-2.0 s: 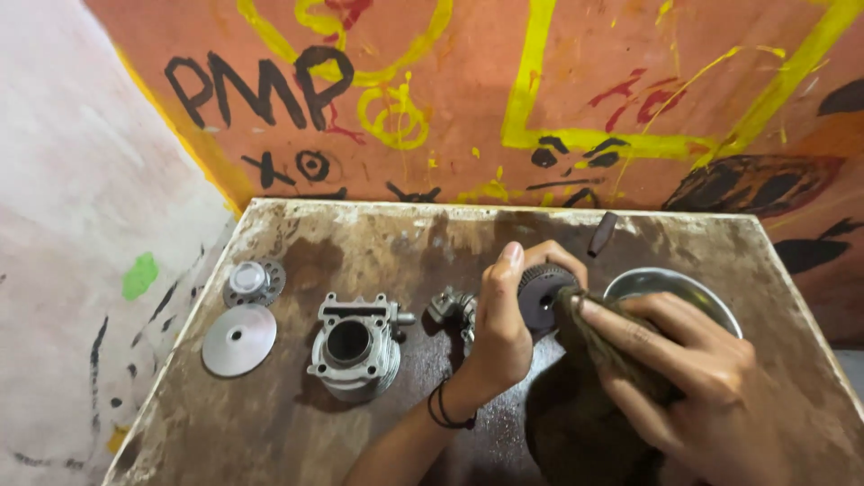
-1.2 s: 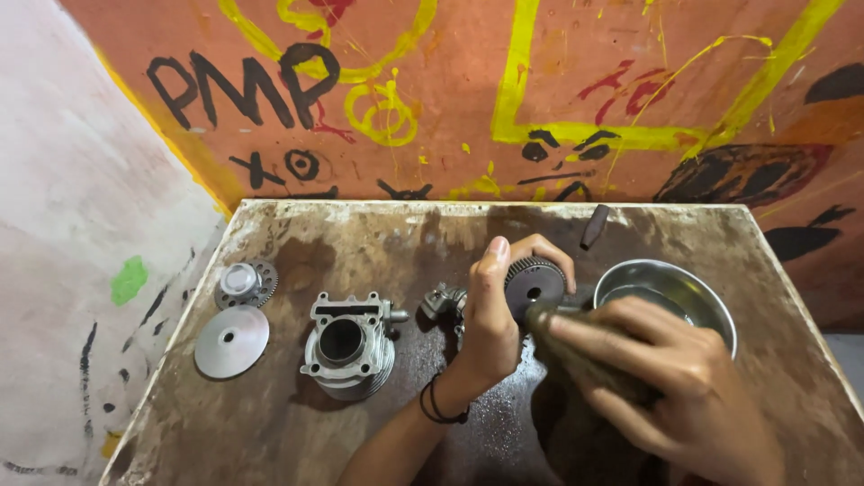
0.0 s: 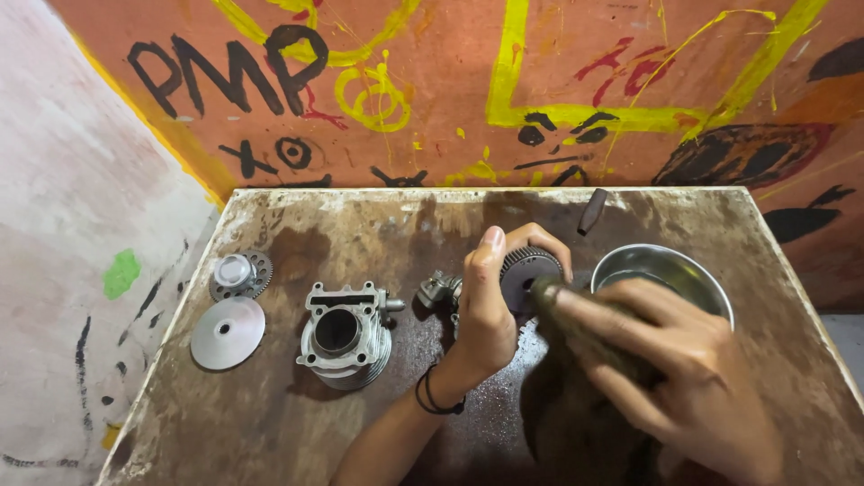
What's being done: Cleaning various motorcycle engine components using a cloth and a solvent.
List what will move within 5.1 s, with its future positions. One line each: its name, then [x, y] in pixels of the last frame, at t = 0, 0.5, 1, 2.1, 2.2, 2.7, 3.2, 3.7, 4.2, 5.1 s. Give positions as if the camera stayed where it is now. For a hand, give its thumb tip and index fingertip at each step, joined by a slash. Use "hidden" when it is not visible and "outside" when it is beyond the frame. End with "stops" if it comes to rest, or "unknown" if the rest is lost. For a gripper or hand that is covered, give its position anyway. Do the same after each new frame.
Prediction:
metal double gear: [529, 282] [532, 281] [534, 285] [533, 284] [534, 283] [533, 282] [531, 283] [534, 284] [534, 283] [550, 290]
dark olive cloth: [587, 378] [574, 376] [587, 371] [591, 381] [589, 386] [592, 384] [595, 386] [599, 388] [597, 396] [588, 386]
left hand: [488, 229]/[554, 276] [492, 231]/[557, 279] [496, 233]/[561, 279] [491, 232]/[559, 278] [494, 231]/[562, 279] [494, 230]/[560, 274] [489, 232]/[555, 276] [493, 232]/[560, 278] [491, 232]/[560, 275] [511, 242]/[576, 288]
right hand: [596, 370]/[563, 296] [580, 376]/[545, 307] [600, 356]/[575, 290] [610, 367]/[579, 297] [606, 386]/[567, 313] [615, 368]/[581, 294] [616, 365]/[580, 296] [618, 371]/[586, 299] [619, 387]/[581, 313] [605, 385]/[572, 314]

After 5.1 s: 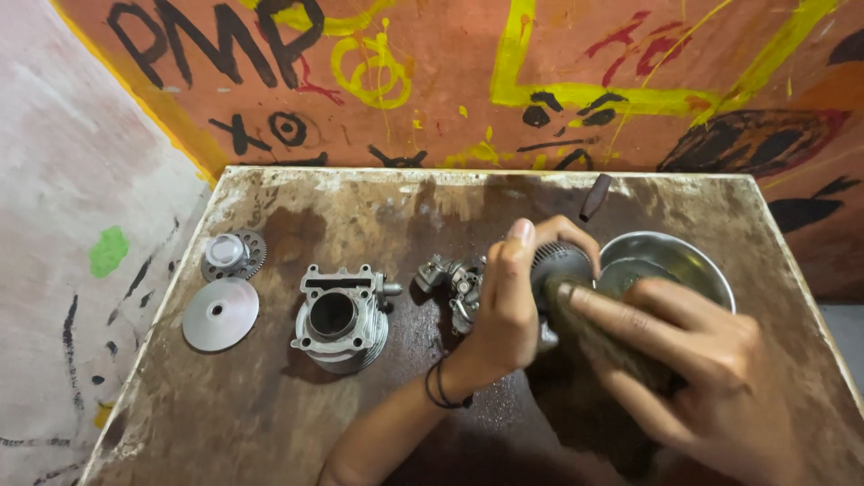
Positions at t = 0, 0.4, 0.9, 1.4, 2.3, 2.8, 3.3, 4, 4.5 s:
metal double gear: [559, 271] [567, 278] [571, 283] [563, 280] [553, 271] [549, 272] [546, 263] [556, 281] [553, 299]
left hand: [519, 220]/[586, 270] [528, 226]/[590, 279] [542, 233]/[593, 284] [533, 225]/[587, 285] [520, 217]/[580, 283] [513, 214]/[585, 266] [503, 211]/[574, 249] [524, 223]/[583, 285] [540, 246]/[586, 293]
right hand: [611, 369]/[580, 297] [613, 384]/[577, 315] [618, 380]/[590, 300] [605, 388]/[573, 318] [606, 373]/[582, 298] [608, 337]/[601, 278] [592, 372]/[565, 308] [599, 349]/[593, 293] [600, 350]/[607, 283]

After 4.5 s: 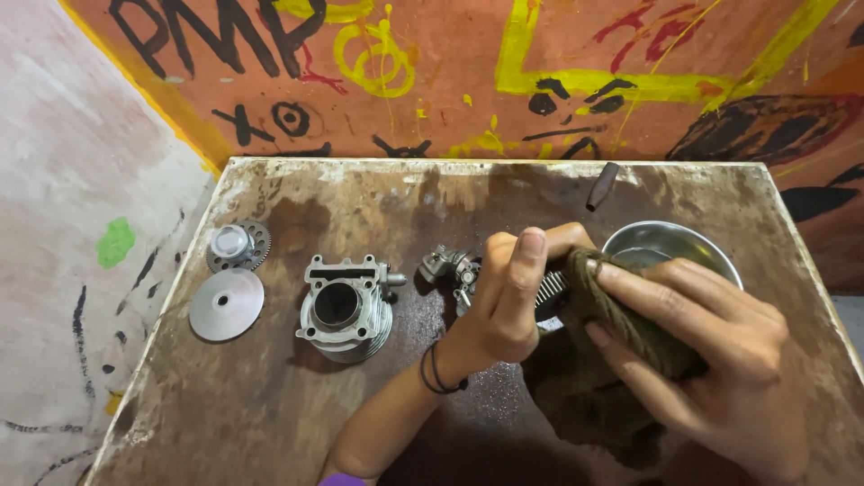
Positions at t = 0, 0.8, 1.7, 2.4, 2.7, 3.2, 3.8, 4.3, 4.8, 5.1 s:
metal double gear: [552, 288] [565, 289] [554, 271] [536, 251] [489, 258] [510, 266] [514, 266] [542, 285] [527, 278] [513, 257]
dark olive cloth: [601, 354] [598, 339] [590, 319] [578, 321] [577, 336] [567, 335] [571, 333] [585, 350] [576, 330] [563, 343]
left hand: [538, 233]/[586, 281] [550, 261]/[583, 233] [523, 244]/[579, 233] [477, 206]/[553, 238] [401, 221]/[498, 220] [446, 207]/[531, 237] [460, 215]/[542, 259] [527, 280]/[546, 234] [486, 219]/[549, 272] [467, 193]/[537, 250]
right hand: [600, 338]/[607, 270] [563, 320]/[603, 265] [558, 312]/[596, 243] [564, 325]/[552, 285] [561, 321]/[554, 266] [572, 309]/[566, 261] [566, 338]/[554, 289] [566, 338]/[579, 289] [559, 337]/[562, 296] [576, 335]/[544, 283]

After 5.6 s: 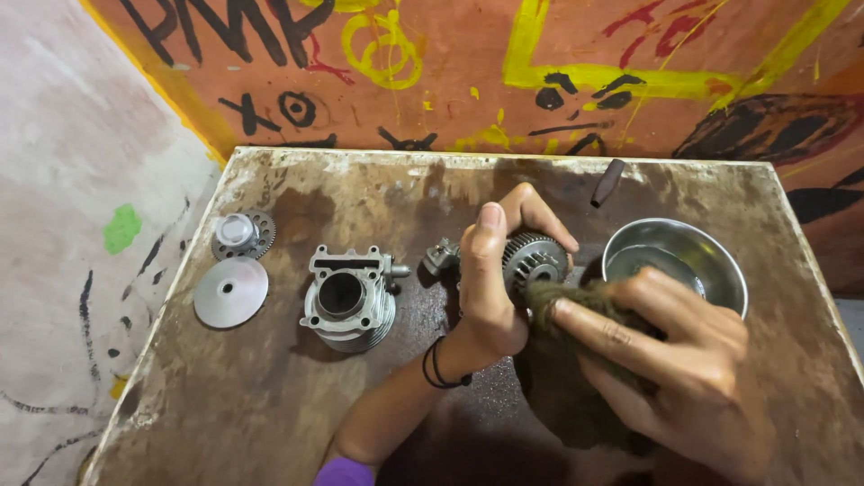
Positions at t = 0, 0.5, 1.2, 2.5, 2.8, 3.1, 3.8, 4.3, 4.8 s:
left hand: [482, 211]/[559, 256] [484, 214]/[554, 252] [486, 210]/[556, 254] [481, 205]/[552, 253] [483, 204]/[552, 250] [488, 204]/[554, 250] [511, 216]/[569, 262] [491, 206]/[557, 255] [471, 196]/[544, 242]
right hand: [584, 357]/[558, 307] [581, 341]/[562, 289] [588, 351]/[558, 307] [578, 349]/[553, 302] [573, 348]/[550, 302] [583, 347]/[556, 299] [592, 331]/[573, 282] [575, 328]/[564, 282] [591, 354]/[561, 307]

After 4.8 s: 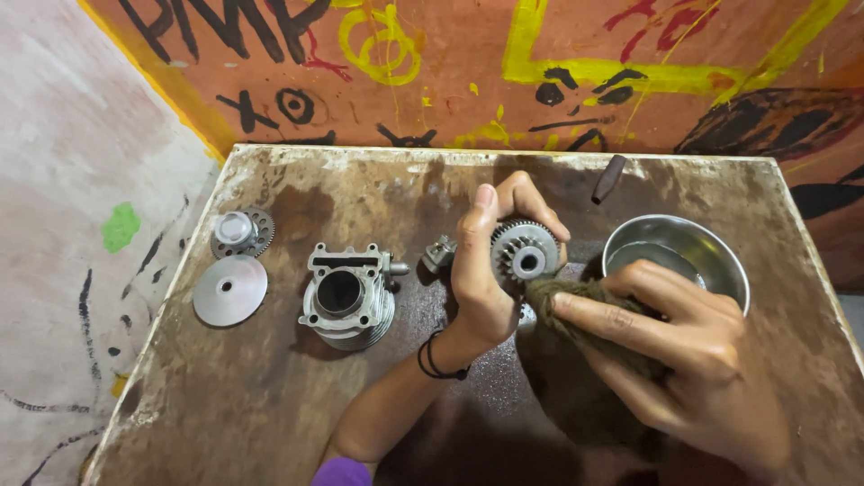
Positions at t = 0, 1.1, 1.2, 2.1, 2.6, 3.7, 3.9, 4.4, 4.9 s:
metal double gear: [524, 255] [523, 272] [524, 271] [536, 299] [544, 292] [528, 281] [517, 279] [517, 276] [491, 264]
dark olive cloth: [581, 358] [583, 356] [579, 378] [593, 363] [600, 333] [592, 338] [580, 337] [587, 326] [559, 328]
left hand: [471, 188]/[545, 234] [469, 201]/[552, 264] [470, 200]/[552, 255] [511, 231]/[579, 286] [534, 217]/[573, 279] [474, 214]/[558, 273] [463, 213]/[547, 270] [469, 221]/[546, 251] [426, 214]/[505, 234]
right hand: [593, 348]/[562, 300] [589, 340]/[589, 281] [575, 373]/[555, 310] [613, 351]/[606, 299] [579, 332]/[604, 279] [572, 323]/[596, 282] [564, 336]/[579, 284] [567, 311]/[579, 272] [539, 311]/[554, 271]

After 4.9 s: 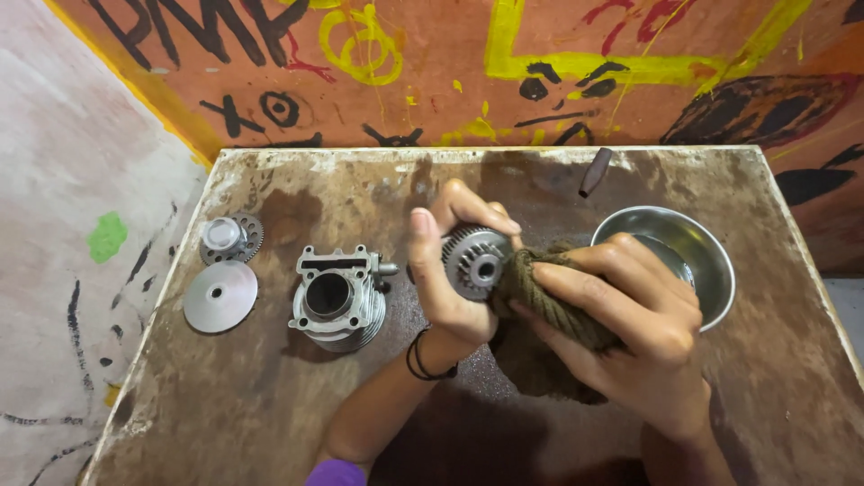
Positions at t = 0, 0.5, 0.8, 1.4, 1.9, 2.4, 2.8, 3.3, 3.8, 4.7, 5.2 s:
metal double gear: [478, 262] [486, 262] [488, 248] [510, 242] [485, 257] [481, 232] [493, 253] [476, 270] [464, 264] [503, 286] [508, 262]
dark olive cloth: [547, 324] [540, 337] [552, 338] [555, 338] [554, 351] [550, 364] [567, 343] [542, 350] [527, 352] [559, 381] [580, 341]
left hand: [410, 213]/[492, 231] [415, 209]/[497, 231] [413, 209]/[478, 202] [436, 219]/[530, 216] [417, 260]/[490, 211] [414, 223]/[482, 195] [426, 232]/[501, 211] [395, 265]/[487, 230] [384, 271]/[467, 225] [430, 269]/[520, 248] [445, 212]/[520, 215]
right hand: [528, 308]/[540, 267] [520, 333]/[520, 295] [532, 320]/[546, 270] [557, 317]/[573, 265] [553, 315]/[551, 274] [550, 353]/[527, 280] [565, 337]/[551, 299] [539, 348]/[530, 312] [527, 345]/[506, 312] [552, 368]/[537, 320] [583, 304]/[583, 262]

